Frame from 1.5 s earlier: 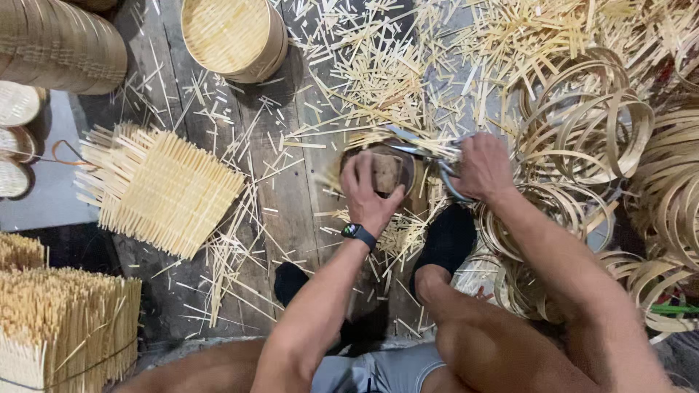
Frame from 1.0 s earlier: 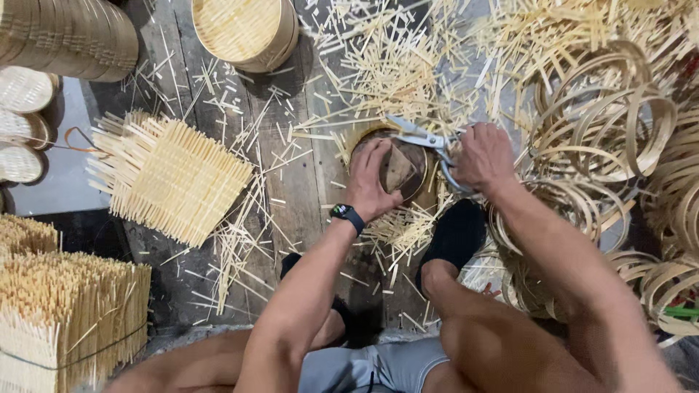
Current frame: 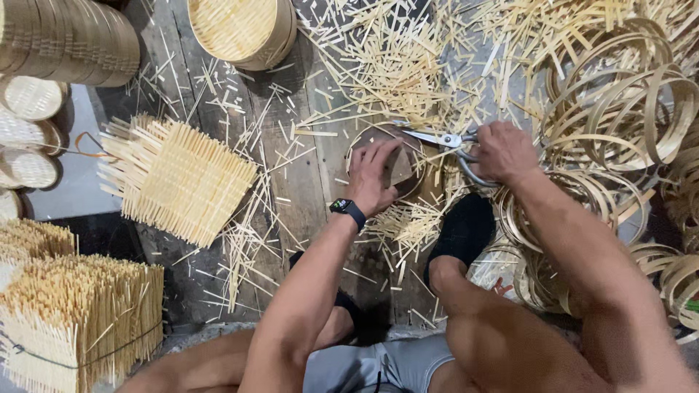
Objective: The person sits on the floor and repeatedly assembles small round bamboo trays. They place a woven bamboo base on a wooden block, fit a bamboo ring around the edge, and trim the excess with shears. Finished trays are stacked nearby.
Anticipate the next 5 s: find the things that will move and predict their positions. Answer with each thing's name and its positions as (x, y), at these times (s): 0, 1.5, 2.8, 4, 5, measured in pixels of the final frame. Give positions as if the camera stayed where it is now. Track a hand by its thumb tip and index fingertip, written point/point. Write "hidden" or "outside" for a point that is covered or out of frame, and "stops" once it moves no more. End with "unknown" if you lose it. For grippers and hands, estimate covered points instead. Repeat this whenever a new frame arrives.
metal shears: (453, 142) (495, 102) stops
round wooden block: (391, 162) (396, 175) (421, 180) (443, 184) (384, 160)
round woven bamboo tray: (386, 162) (394, 173) (383, 164) (209, 0) (225, 19)
left hand: (390, 192)/(398, 142) (357, 170)/(355, 169) (365, 152)/(367, 152) (245, 55)/(254, 36) (225, 191)/(215, 181)
right hand: (468, 151)/(481, 135) (429, 175)/(431, 179) (429, 183)/(429, 169) (460, 192)/(451, 164) (436, 177)/(429, 181)

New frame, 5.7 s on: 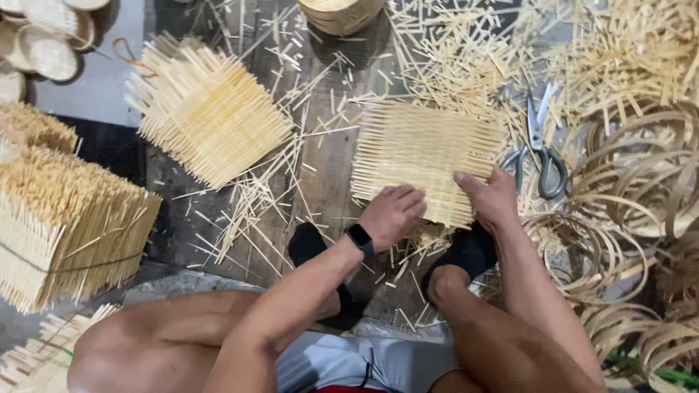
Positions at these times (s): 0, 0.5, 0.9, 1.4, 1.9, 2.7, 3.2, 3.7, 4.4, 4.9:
woven bamboo base: (428, 162) (425, 159) (437, 150) stops
bamboo ring: hidden hidden outside outside (527, 329) (462, 214) (448, 218) (434, 143) stops
left hand: (418, 221)/(428, 202) (374, 162)/(372, 153) (359, 143)/(331, 118) (473, 119)/(467, 76) (451, 159)/(475, 237) (395, 146)/(441, 152) (409, 136)/(396, 145) (389, 123)/(389, 118) (390, 129)/(383, 122) (393, 129)/(387, 125)
right hand: (459, 172)/(461, 161) (458, 176)/(461, 166) (664, 185)/outside outside (481, 277)/(515, 258) (526, 167)/(535, 150) (525, 185)/(510, 211) (482, 147)/(488, 138) (478, 141)/(486, 131) (482, 143)/(489, 139)

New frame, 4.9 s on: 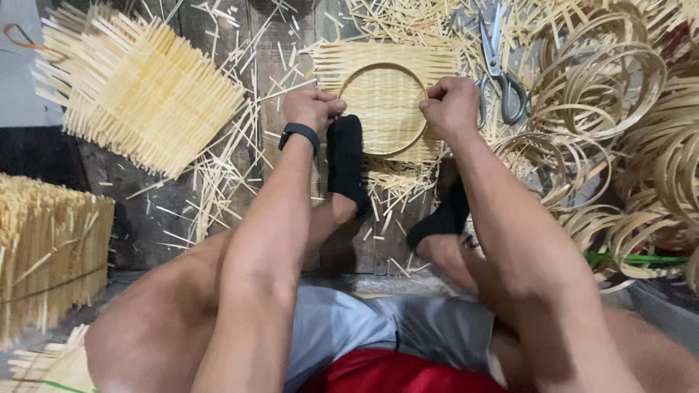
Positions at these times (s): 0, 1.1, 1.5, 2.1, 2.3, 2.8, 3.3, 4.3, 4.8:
metal shears: (494, 69) (494, 69) (494, 69) (494, 69) (494, 69) (483, 93) (445, 125) (454, 109) (456, 119)
round wooden block: hidden hidden hidden (407, 94) (397, 106) (395, 98) (395, 102) (408, 114) (415, 109)
woven bamboo base: (383, 104) (387, 96) (390, 101) (400, 81) (409, 102) (399, 88) (399, 92) (408, 106) (413, 102)
bamboo ring: (382, 109) (387, 105) (389, 109) (401, 84) (400, 103) (391, 93) (394, 99) (404, 112) (410, 108)
left hand: (342, 103)/(336, 100) (390, 54)/(388, 56) (384, 62)/(376, 72) (385, 112)/(394, 92) (373, 142)/(384, 130) (406, 132)/(398, 77) (410, 126)/(373, 90) (398, 142)/(404, 89) (410, 138)/(408, 84)
right hand: (427, 101)/(432, 96) (413, 70)/(411, 63) (420, 79)/(418, 79) (562, 54)/(578, 48) (519, 118)/(525, 111) (472, 117)/(471, 115) (432, 144)/(434, 151) (466, 125)/(477, 117) (463, 145)/(485, 136)

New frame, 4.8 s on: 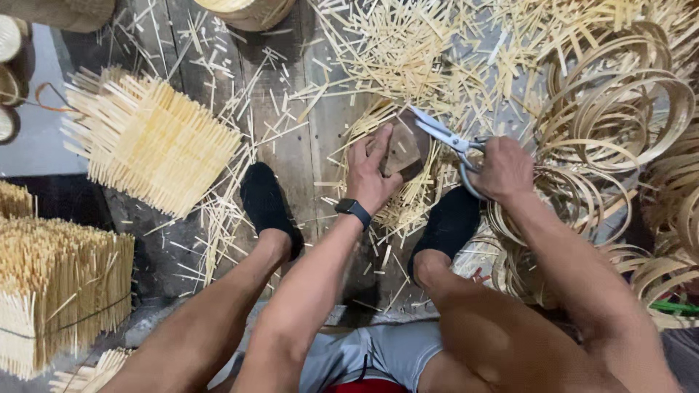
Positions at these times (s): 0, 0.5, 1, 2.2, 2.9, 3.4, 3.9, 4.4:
metal shears: (459, 144) (455, 138) (456, 137) (450, 134) (450, 137) (466, 132) (510, 100) (510, 100)
round wooden block: (401, 147) (406, 159) (396, 153) (386, 153) (392, 154) (392, 156) (401, 169) (399, 168)
woven bamboo base: (393, 146) (396, 153) (391, 150) (381, 150) (388, 150) (387, 151) (404, 154) (399, 164)
bamboo ring: (395, 146) (398, 156) (391, 150) (381, 150) (388, 150) (387, 151) (404, 154) (399, 164)
left hand: (399, 176)/(389, 124) (388, 176)/(414, 134) (399, 185)/(378, 127) (396, 180)/(371, 124) (397, 186)/(398, 128) (373, 191)/(407, 145) (389, 132)/(385, 127) (357, 152)/(353, 150)
right hand: (470, 170)/(496, 159) (467, 158)/(494, 145) (467, 150)/(487, 141) (466, 153)/(487, 145) (465, 148)/(486, 142) (467, 151)/(488, 145) (432, 161)/(433, 153) (433, 170)/(439, 171)

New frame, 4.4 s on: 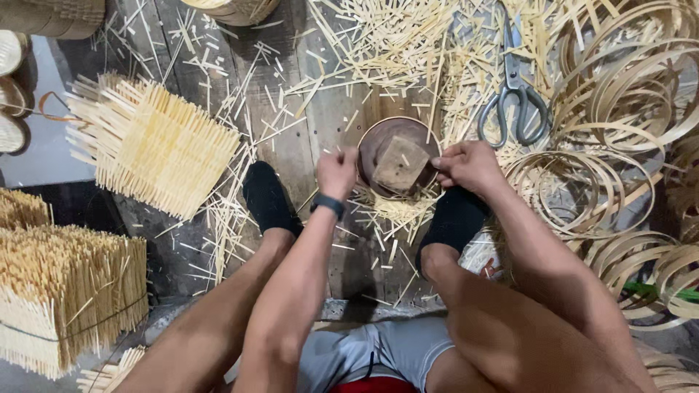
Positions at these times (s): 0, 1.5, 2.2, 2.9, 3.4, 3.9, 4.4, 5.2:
round wooden block: (399, 159) (421, 152) (428, 167) (463, 162) (448, 161) (434, 157) (428, 164) (368, 146)
woven bamboo base: (399, 155) (398, 134) (376, 145) (348, 134) (294, 12) outside outside outside
bamboo ring: (399, 155) (400, 133) (377, 144) (349, 133) (301, 10) outside outside outside
woven bamboo base: (169, 151) (169, 151) (169, 151) (169, 151) (169, 151) (169, 151) (169, 151) (167, 134)
left hand: (355, 144)/(350, 143) (388, 142)/(386, 122) (346, 110)/(353, 101) (368, 178)/(376, 157) (301, 76)/(320, 65) outside outside (200, 163)/(170, 137)
right hand: (434, 160)/(440, 161) (407, 170)/(432, 144) (445, 157)/(435, 151) (479, 170)/(489, 169) (459, 172)/(469, 147) (438, 175)/(462, 142) (438, 165)/(445, 140) (434, 159)/(430, 167)

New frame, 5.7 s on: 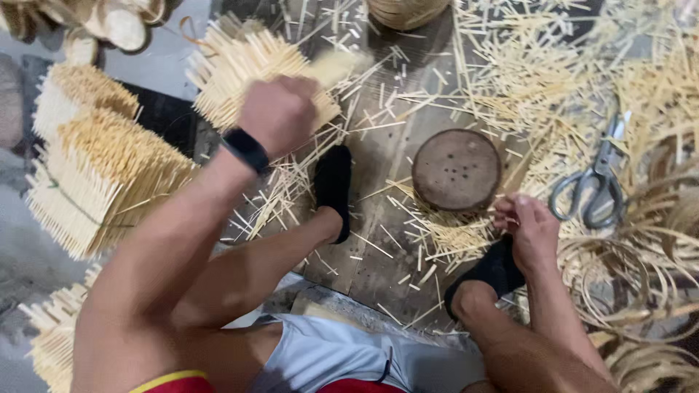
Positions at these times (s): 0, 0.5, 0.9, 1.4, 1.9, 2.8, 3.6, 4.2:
woven bamboo base: (325, 74) (473, 176) (464, 170) (470, 170) stops
bamboo ring: hidden hidden hidden hidden outside outside (577, 372) (526, 246)
left hand: (306, 103)/(308, 96) (441, 205)/(438, 175) (414, 171)/(405, 157) (394, 138)/(365, 109) (378, 120)/(359, 100) outside (550, 186)/(525, 263) (495, 150)/(474, 177)
right hand: (522, 196)/(508, 197) (496, 194)/(501, 185) (494, 193)/(499, 188) outside outside outside (553, 266)/(580, 280) (686, 229)/(637, 265)

